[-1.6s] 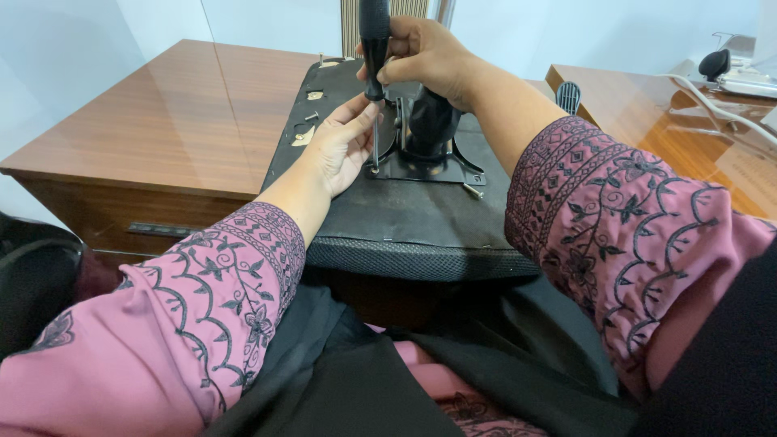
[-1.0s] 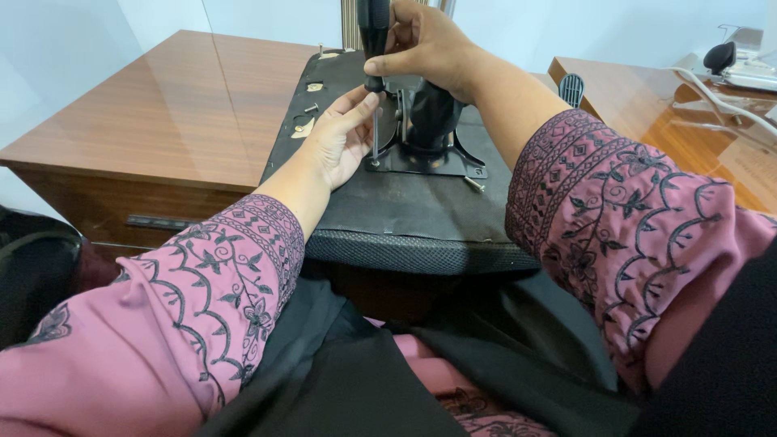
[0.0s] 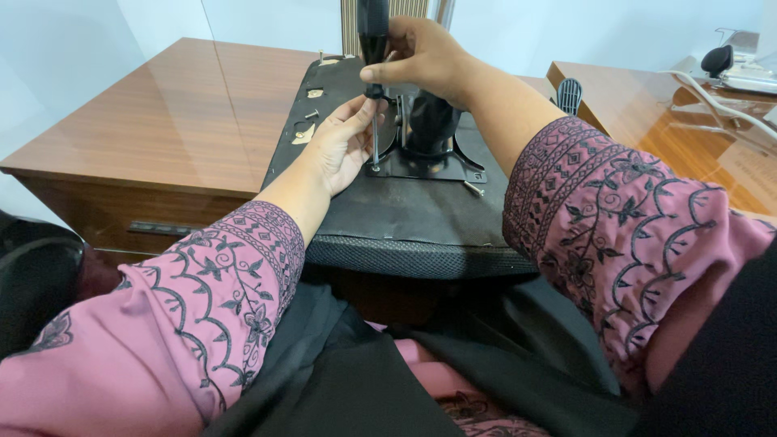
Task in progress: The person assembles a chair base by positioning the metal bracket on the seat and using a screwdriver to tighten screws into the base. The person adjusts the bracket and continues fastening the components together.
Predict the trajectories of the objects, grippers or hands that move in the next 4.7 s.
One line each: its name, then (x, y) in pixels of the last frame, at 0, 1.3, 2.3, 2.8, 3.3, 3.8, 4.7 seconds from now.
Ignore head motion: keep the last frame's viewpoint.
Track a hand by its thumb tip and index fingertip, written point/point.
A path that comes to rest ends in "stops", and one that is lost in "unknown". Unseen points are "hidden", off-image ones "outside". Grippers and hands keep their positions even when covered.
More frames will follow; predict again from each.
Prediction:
left hand: (368, 103)/(375, 98) (369, 104)/(374, 102) (368, 106)/(371, 104) (369, 108)/(372, 106) (371, 108)/(374, 105) (381, 112)/(380, 105) (379, 109)/(383, 101)
right hand: (368, 79)/(364, 54) (368, 79)/(368, 57) (367, 82)/(367, 64) (368, 83)/(371, 66) (369, 84)/(372, 63) (377, 78)/(401, 34) (388, 111)/(375, 105)

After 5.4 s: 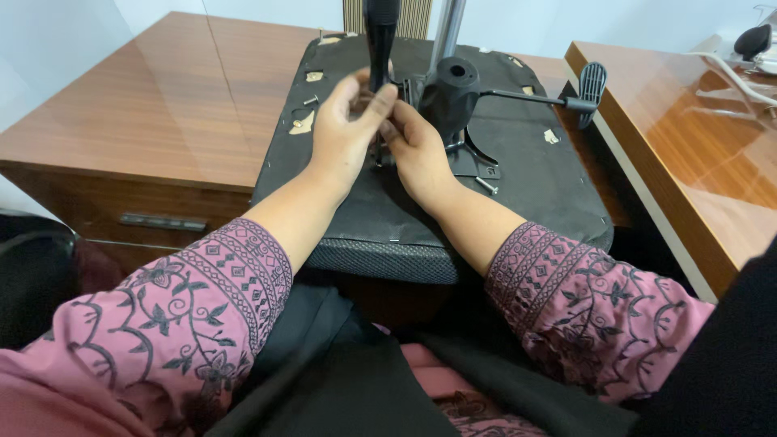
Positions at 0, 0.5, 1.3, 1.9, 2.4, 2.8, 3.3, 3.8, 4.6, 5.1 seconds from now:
black-handled screwdriver: (379, 75) (386, 76) (381, 78) (380, 77) (382, 78) (381, 77) (382, 79) (376, 78) (350, 73) (357, 74)
left hand: (393, 91)/(392, 69) (386, 89)/(396, 65) (373, 81)/(391, 74) (371, 81)/(390, 72) (373, 83)/(391, 78) (372, 82)/(390, 78) (371, 82)/(372, 75) (376, 82)/(379, 71) (357, 82)/(345, 61) (365, 83)/(356, 65)
right hand: (381, 123)/(372, 116) (387, 110)/(376, 93) (397, 98)/(385, 74) (395, 93)/(375, 86) (397, 93)/(370, 103) (394, 94)/(370, 105) (377, 104)/(367, 98) (375, 105)/(368, 110) (379, 157)/(376, 152) (380, 159)/(379, 152)

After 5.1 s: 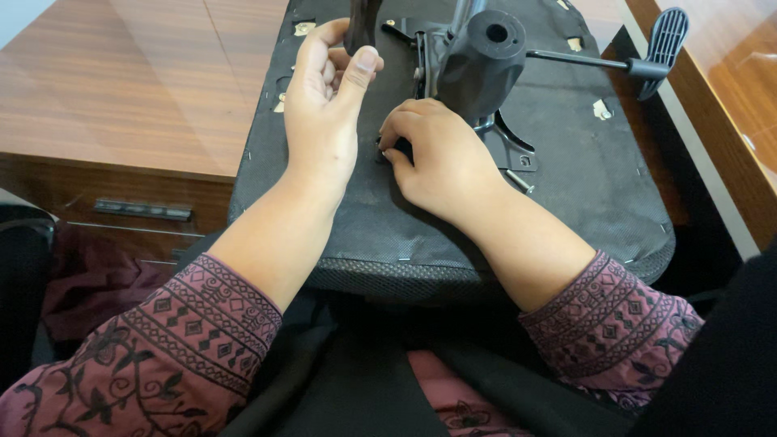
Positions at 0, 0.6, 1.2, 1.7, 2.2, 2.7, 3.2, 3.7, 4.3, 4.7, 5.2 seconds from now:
black-handled screwdriver: (359, 39) (359, 39) (351, 41) (366, 46) (365, 41) (367, 44) (388, 46) (387, 40) (382, 38) (373, 32) (379, 34)
left hand: (371, 55)/(357, 25) (369, 55)/(358, 25) (369, 55)/(350, 32) (384, 63)/(361, 39) (387, 57)/(365, 32) (388, 60)/(366, 36) (404, 75)/(376, 42) (391, 71)/(373, 21) (394, 72)/(374, 21) (383, 63)/(370, 17) (392, 72)/(371, 18)
right hand: (391, 156)/(390, 148) (383, 154)/(390, 145) (401, 130)/(387, 94) (398, 125)/(382, 104) (393, 126)/(379, 107) (382, 130)/(378, 106) (377, 132)/(382, 122) (378, 132)/(386, 121) stops

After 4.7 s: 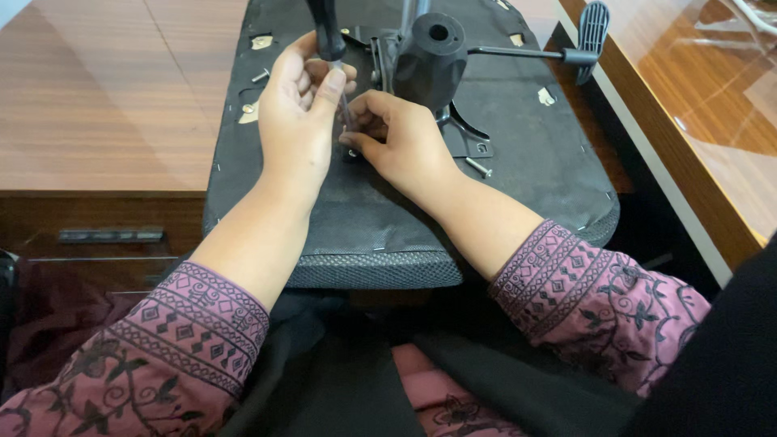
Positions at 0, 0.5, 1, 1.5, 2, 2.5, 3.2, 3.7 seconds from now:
black-handled screwdriver: (330, 46) (336, 48) (346, 51) (340, 51) (332, 49) (332, 46) (341, 47) (343, 48)
left hand: (342, 73)/(326, 33) (351, 81)/(328, 33) (357, 78)/(340, 34) (347, 72)/(332, 28) (322, 60)/(334, 29) (323, 56)/(330, 38) (332, 56)/(335, 32) (338, 58)/(341, 32)
right hand: (344, 141)/(349, 124) (344, 142)/(354, 126) (346, 144)/(355, 127) (347, 133)/(355, 124) (350, 121)/(349, 112) (353, 121)/(349, 113) (345, 123)/(354, 118) (345, 125)/(352, 116)

